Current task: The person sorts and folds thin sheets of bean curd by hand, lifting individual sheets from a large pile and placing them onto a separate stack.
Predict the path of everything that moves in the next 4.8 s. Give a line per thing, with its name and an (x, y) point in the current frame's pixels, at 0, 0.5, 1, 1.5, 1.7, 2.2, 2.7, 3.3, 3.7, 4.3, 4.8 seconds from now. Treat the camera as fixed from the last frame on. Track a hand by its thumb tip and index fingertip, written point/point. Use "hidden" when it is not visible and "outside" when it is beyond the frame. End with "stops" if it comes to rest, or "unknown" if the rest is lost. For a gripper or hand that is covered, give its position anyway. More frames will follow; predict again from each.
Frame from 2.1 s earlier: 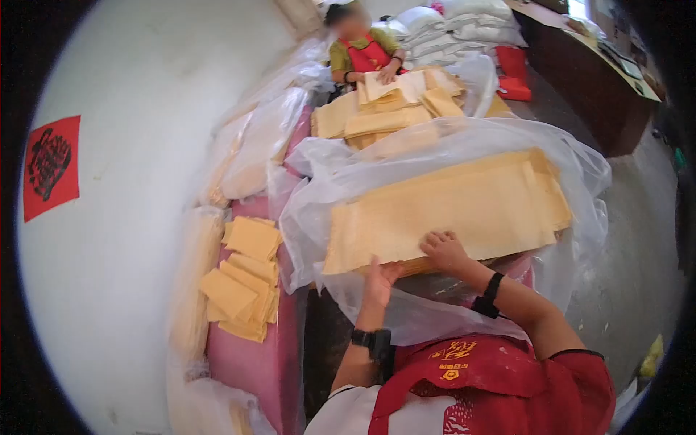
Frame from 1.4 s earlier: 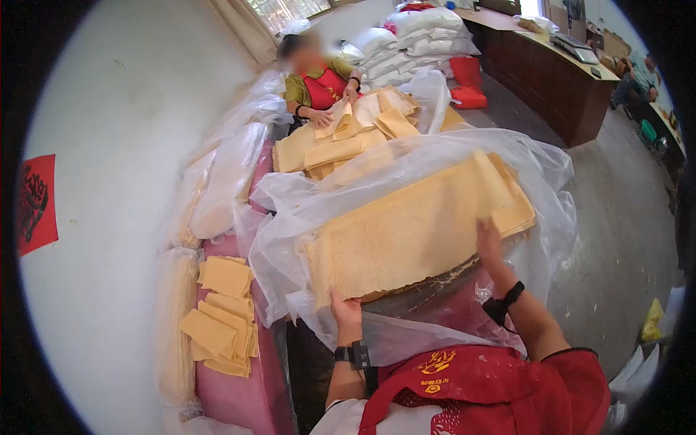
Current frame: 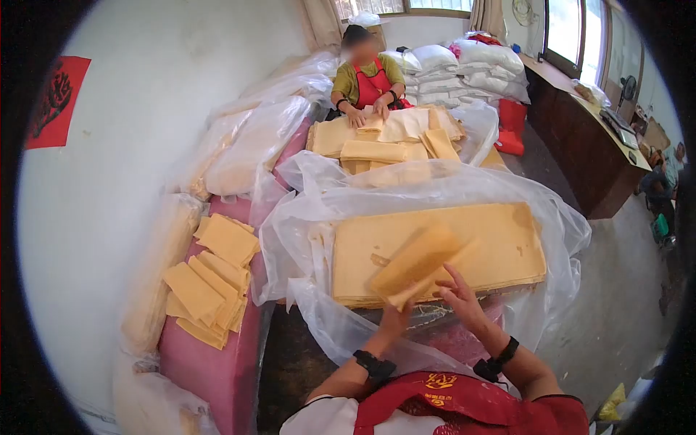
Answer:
thin yellow bean curd sheet: (422, 264) (413, 265) (416, 268) (341, 249) (234, 236) (213, 246) stops
bundle of bean curd sheets: (457, 248) (457, 248) (457, 248) (457, 248) (457, 248) (457, 248) (456, 247) (463, 245) (460, 242) (448, 248) (472, 190)
left hand: (418, 306)/(418, 290) (382, 285)/(376, 280) (392, 285)/(388, 272) (321, 288)/(320, 275) (237, 267)/(231, 260) (255, 262)/(246, 249) (378, 304)/(386, 281) (380, 270)/(386, 263) (377, 279)/(383, 269) (339, 260)/(345, 248) (306, 203)/(317, 185)
right hand: (441, 292)/(441, 270) (407, 277)/(407, 255) (429, 265)/(438, 243) (419, 271)/(425, 248) (418, 283)/(419, 265) (413, 274)/(414, 257) (462, 294)/(462, 273) (479, 291)/(484, 262) (517, 260)/(515, 242) (526, 217)/(525, 208) (559, 183)/(563, 168)

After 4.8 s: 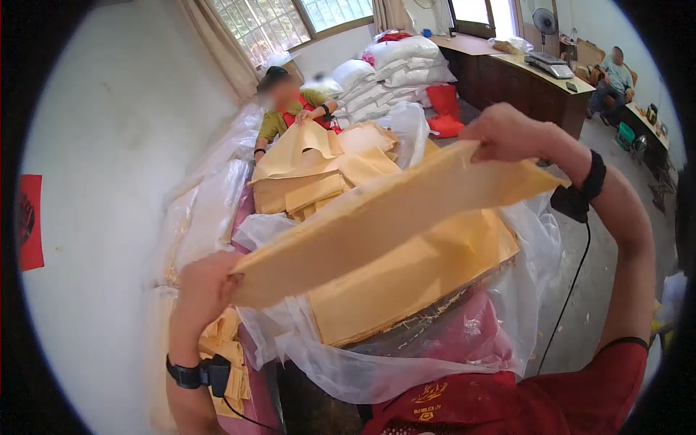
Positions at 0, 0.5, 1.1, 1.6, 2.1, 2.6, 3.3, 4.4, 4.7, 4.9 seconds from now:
bundle of bean curd sheets: (381, 217) (394, 291) (401, 286) (398, 286) (408, 282) stops
thin yellow bean curd sheet: hidden hidden hidden (384, 297) (389, 294) (395, 293) (375, 289) (391, 293) (408, 279) (413, 281)
left hand: (238, 284)/(242, 265) (271, 325)/(275, 310) (322, 346)/(310, 334) (309, 353)/(299, 342) (315, 353)/(307, 344) (298, 338)/(303, 330) (366, 319)/(365, 308) (356, 326)/(346, 314) (408, 307)/(402, 294) (407, 297)/(401, 280)
right hand: (479, 167)/(478, 148) (466, 233)/(451, 218) (409, 321)/(400, 295) (382, 348)/(371, 320) (383, 348)/(373, 320) (386, 347)/(373, 318) (380, 347)/(372, 314) (401, 281)/(397, 282) (422, 264)/(420, 266) (432, 263)/(431, 266)

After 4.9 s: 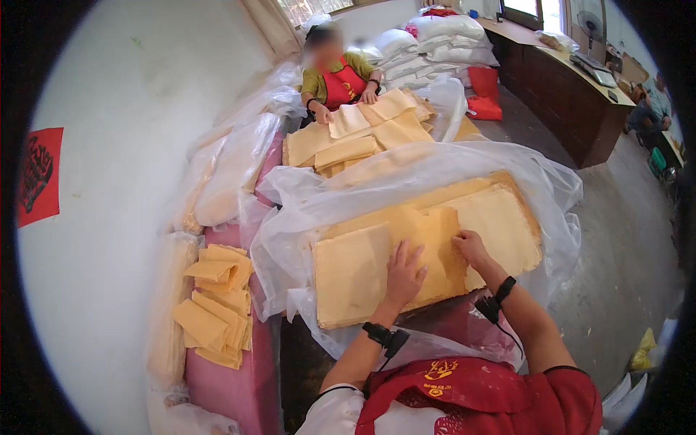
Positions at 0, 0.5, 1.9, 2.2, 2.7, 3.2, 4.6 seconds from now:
thin yellow bean curd sheet: (433, 252) (433, 249) (451, 225) (445, 243) (441, 249) (429, 257) (405, 256)
left hand: (425, 266)/(421, 247) (433, 276)/(428, 250) (425, 227)/(427, 205) (395, 264)/(397, 247) (374, 276)/(378, 259) (377, 283)/(379, 263) (380, 278)/(370, 253)
right hand: (454, 237)/(452, 240) (453, 243)/(453, 223) (465, 263)/(464, 250) (495, 238)/(496, 226) (506, 230)/(507, 221) (474, 260)/(480, 246) (413, 309)/(405, 288)

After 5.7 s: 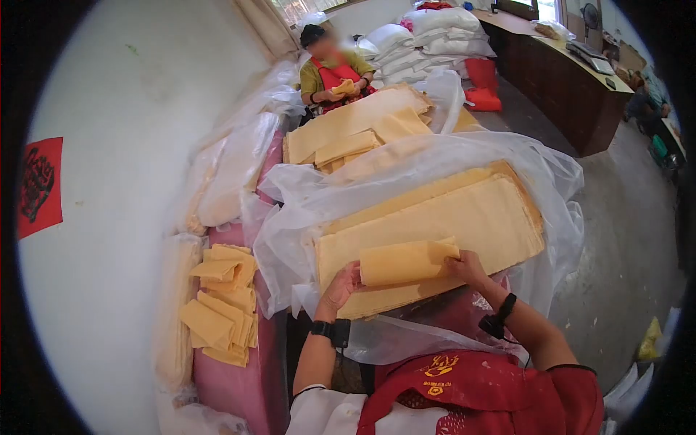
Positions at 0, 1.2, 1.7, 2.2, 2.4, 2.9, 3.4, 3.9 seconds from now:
thin yellow bean curd sheet: (408, 262) (360, 256) (212, 287) stops
left hand: (355, 266)/(366, 263) (332, 285)/(328, 273) (222, 295)/(212, 290) (336, 302)/(323, 288) (343, 314)/(329, 291) (327, 308)/(321, 299) (332, 301)/(330, 298) (336, 266)/(338, 252)
right hand: (446, 263)/(446, 261) (412, 254)/(398, 239) (418, 282)/(412, 270) (418, 294)/(410, 281) (420, 294)/(413, 282) (418, 294)/(412, 281) (420, 293)/(413, 280) (377, 295)/(385, 272)

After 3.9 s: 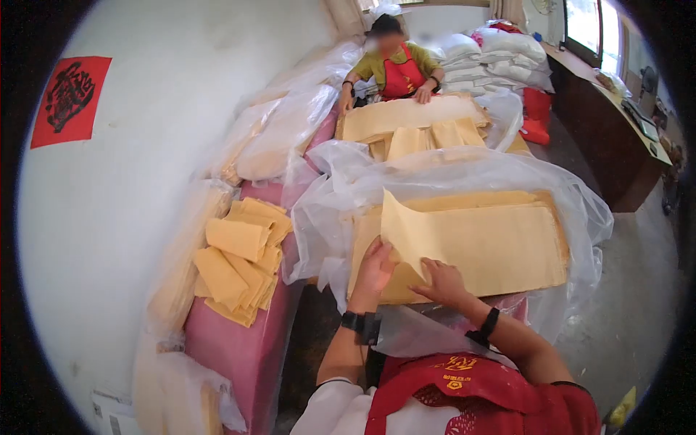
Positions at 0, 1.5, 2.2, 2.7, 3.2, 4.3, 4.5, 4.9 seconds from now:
thin yellow bean curd sheet: (462, 248) (470, 249) (461, 267) (451, 260) (437, 269) (433, 267) (428, 269) (399, 239)
left hand: (388, 244)/(393, 231) (424, 261)/(423, 232) (449, 298)/(458, 281) (445, 296)/(443, 289) (418, 300)/(405, 288) (437, 292)/(433, 263) (425, 293)/(421, 268) (364, 270)/(345, 250)
right hand: (415, 284)/(426, 264) (512, 286)/(512, 287) (519, 293)/(522, 292) (478, 280)/(474, 267) (460, 292)/(446, 278) (439, 275)/(438, 253) (441, 289)/(439, 257) (431, 261)/(427, 252)

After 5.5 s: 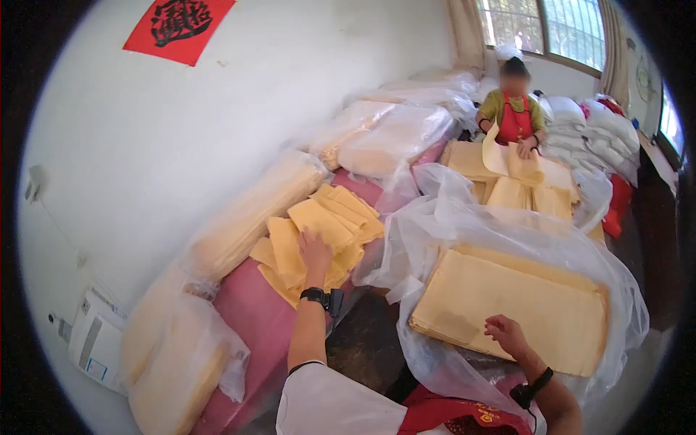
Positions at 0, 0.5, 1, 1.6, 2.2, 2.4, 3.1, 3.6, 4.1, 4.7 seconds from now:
thin yellow bean curd sheet: (509, 310) (509, 310) (509, 310) (515, 313) (519, 306) (509, 299) (542, 323) (542, 327) (547, 323) (548, 322)
left hand: (326, 244)/(313, 228) (425, 300)/(426, 288) (417, 304)/(418, 295) (428, 311)/(424, 310) (501, 305)/(503, 297) (479, 303)/(478, 290) (518, 326)/(522, 305) (518, 301)/(509, 298) (518, 304)/(515, 303) (513, 325)/(508, 327)
right hand: (489, 326)/(487, 320) (527, 302)/(529, 293) (492, 335)/(493, 330) (491, 337)/(492, 332) (485, 322)/(491, 313) (497, 313)/(497, 308) (534, 350)/(530, 349) (533, 350)/(527, 350) (533, 351)/(528, 351) (538, 351)/(533, 350)

